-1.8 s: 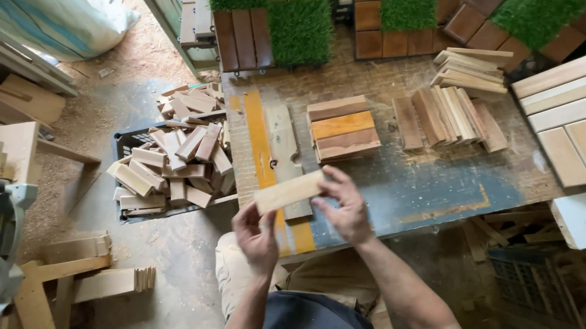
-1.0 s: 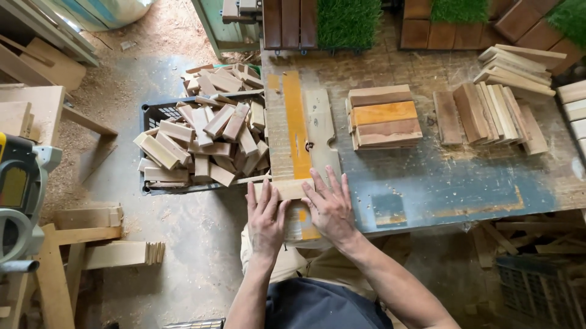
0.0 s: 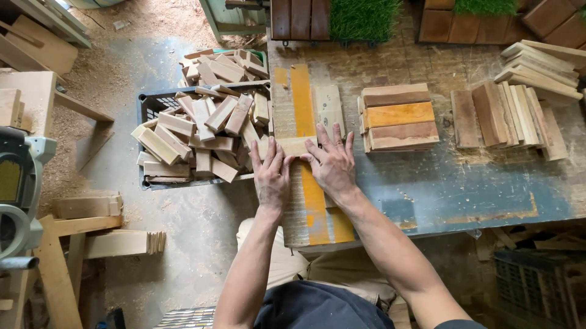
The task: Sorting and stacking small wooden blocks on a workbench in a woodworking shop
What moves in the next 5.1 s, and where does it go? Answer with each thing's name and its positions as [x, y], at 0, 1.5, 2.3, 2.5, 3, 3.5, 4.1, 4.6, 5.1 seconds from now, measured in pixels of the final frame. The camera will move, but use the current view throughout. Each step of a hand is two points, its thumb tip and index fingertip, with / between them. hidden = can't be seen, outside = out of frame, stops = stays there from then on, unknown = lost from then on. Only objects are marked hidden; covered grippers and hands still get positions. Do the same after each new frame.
pale cream wooden block: [288, 147] [288, 203] [292, 154] [292, 149] [289, 122] [287, 136] [249, 200] [189, 127] [189, 127]
left hand: [294, 156]/[281, 143] [287, 213]/[255, 195] [299, 165]/[293, 148] [299, 160]/[293, 141] [298, 131]/[292, 115] [284, 146]/[287, 141] [232, 230]/[220, 218] [217, 157]/[198, 159] [350, 184]/[338, 158]
right hand: [301, 156]/[306, 142] [303, 220]/[304, 200] [303, 164]/[301, 149] [302, 158]/[300, 143] [298, 131]/[297, 116] [290, 152]/[306, 120] [258, 207]/[257, 184] [284, 210]/[279, 190] [417, 160]/[435, 141]

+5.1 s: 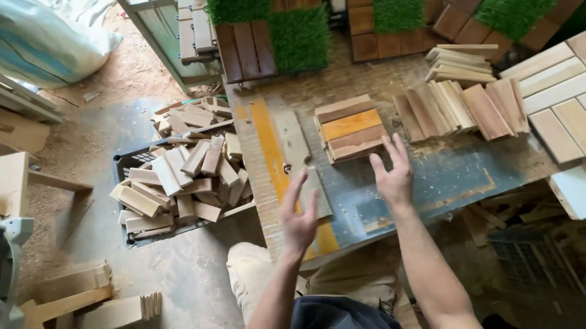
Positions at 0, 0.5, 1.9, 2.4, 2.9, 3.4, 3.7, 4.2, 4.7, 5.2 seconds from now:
brown wooden block with pale edge: [359, 143] [318, 178] [261, 174] [255, 156] [249, 159] [269, 221] [271, 204] [263, 172] [255, 138] [266, 210]
left hand: [315, 189]/[299, 169] [313, 204]/[285, 188] [265, 182]/[260, 169] [260, 160]/[257, 148] [249, 168]/[241, 158] [267, 228]/[246, 211] [276, 210]/[269, 196] [266, 178]/[258, 165] [257, 147]/[250, 135] [250, 201]/[259, 218]
right hand: [371, 156]/[382, 137] [333, 192]/[337, 181] [271, 179]/[269, 163] [263, 159]/[263, 145] [262, 197]/[263, 168] [282, 227]/[279, 211] [280, 209]/[278, 197] [271, 178]/[269, 165] [260, 146]/[260, 129] [274, 205]/[269, 170]

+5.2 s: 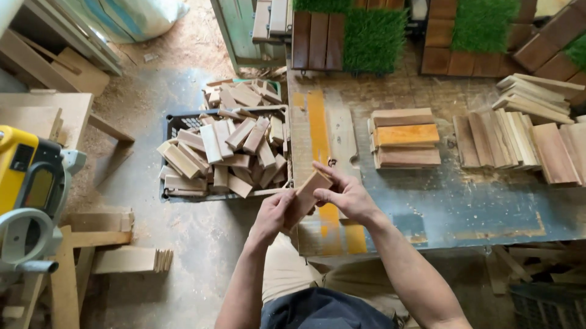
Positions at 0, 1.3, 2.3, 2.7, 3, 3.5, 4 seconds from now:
brown wooden block with pale edge: [306, 198] [273, 228] [224, 150] stops
pinkish-brown wooden block: [408, 157] [408, 157] [405, 157] [363, 192] [312, 212] [306, 219] [310, 207]
left hand: [298, 185]/[303, 203] [255, 243]/[246, 232] [399, 186]/[381, 153] [351, 208]/[336, 184] [301, 228]/[285, 209] [288, 210]/[282, 211] [314, 213]/[308, 198]
right hand: [317, 195]/[319, 161] [288, 224]/[288, 210] [415, 172]/[429, 155] [381, 205]/[391, 191] [330, 221]/[334, 211] [314, 226]/[321, 204] [325, 214]/[326, 196]

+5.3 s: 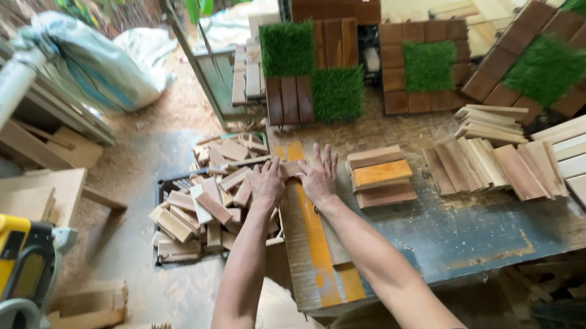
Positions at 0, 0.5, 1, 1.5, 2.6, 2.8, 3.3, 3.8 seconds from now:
pinkish-brown wooden block: [287, 170] [291, 230] [300, 261] [299, 229] [292, 205] [290, 200] [290, 177] [291, 182]
left hand: [284, 179]/[278, 159] [294, 233]/[284, 228] [297, 270]/[284, 248] [305, 238]/[298, 223] [297, 211]/[293, 198] [296, 206]/[291, 192] [293, 182]/[288, 169] [284, 196]/[285, 195]
right hand: [297, 175]/[299, 162] [299, 259]/[304, 236] [320, 269]/[314, 250] [311, 236]/[310, 222] [304, 209]/[303, 195] [301, 204]/[301, 189] [296, 181]/[297, 170] [300, 196]/[302, 169]

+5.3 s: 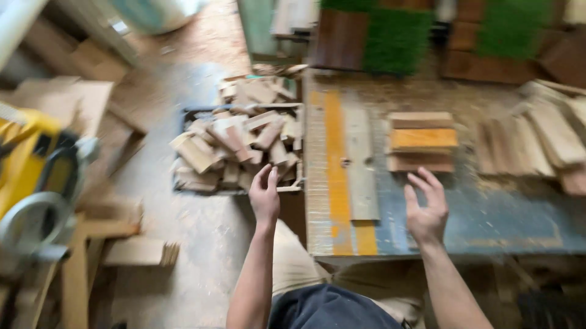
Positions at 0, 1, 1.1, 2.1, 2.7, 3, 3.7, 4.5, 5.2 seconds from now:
reddish-brown wooden block: [421, 163] [416, 164] [417, 164] [319, 198] [315, 167] [315, 164] [314, 144] [319, 114] [316, 207]
left hand: [276, 172]/[271, 167] [420, 190]/[412, 164] [419, 189]/[416, 166] [328, 208]/[318, 194] [325, 174]/[317, 161] [324, 169]/[316, 156] [320, 151]/[315, 139] [314, 124]/[313, 110] [309, 207]/[293, 191]
right hand: [408, 187]/[411, 176] [432, 178]/[448, 162] [435, 178]/[448, 165] [334, 209]/[340, 192] [331, 175]/[337, 159] [330, 171]/[336, 154] [329, 149]/[334, 136] [340, 128]/[342, 109] [329, 219]/[332, 198]

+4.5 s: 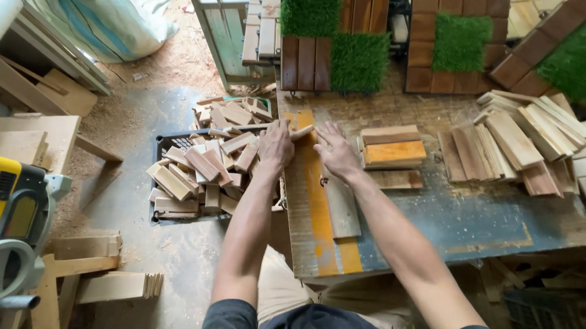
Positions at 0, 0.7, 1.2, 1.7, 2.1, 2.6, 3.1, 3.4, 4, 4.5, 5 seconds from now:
reddish-brown wooden block: [295, 135] [297, 230] [299, 220] [298, 186] [298, 177] [293, 147] [307, 154] [316, 187] [311, 208] [270, 232] [177, 167]
left hand: [291, 145]/[289, 131] [289, 231]/[273, 216] [307, 227]/[302, 212] [302, 194]/[298, 178] [300, 183]/[296, 168] [298, 153]/[294, 139] [298, 144]/[301, 162] [282, 179]/[300, 170] [284, 229]/[274, 196] [253, 258]/[242, 238] [203, 188]/[182, 191]
right hand: [315, 149]/[316, 130] [310, 242]/[312, 221] [315, 227]/[314, 211] [309, 194]/[309, 178] [308, 183]/[309, 168] [305, 152]/[305, 138] [325, 147]/[325, 127] [346, 179]/[347, 165] [343, 226]/[347, 195] [297, 236]/[298, 226] [308, 256]/[300, 246]

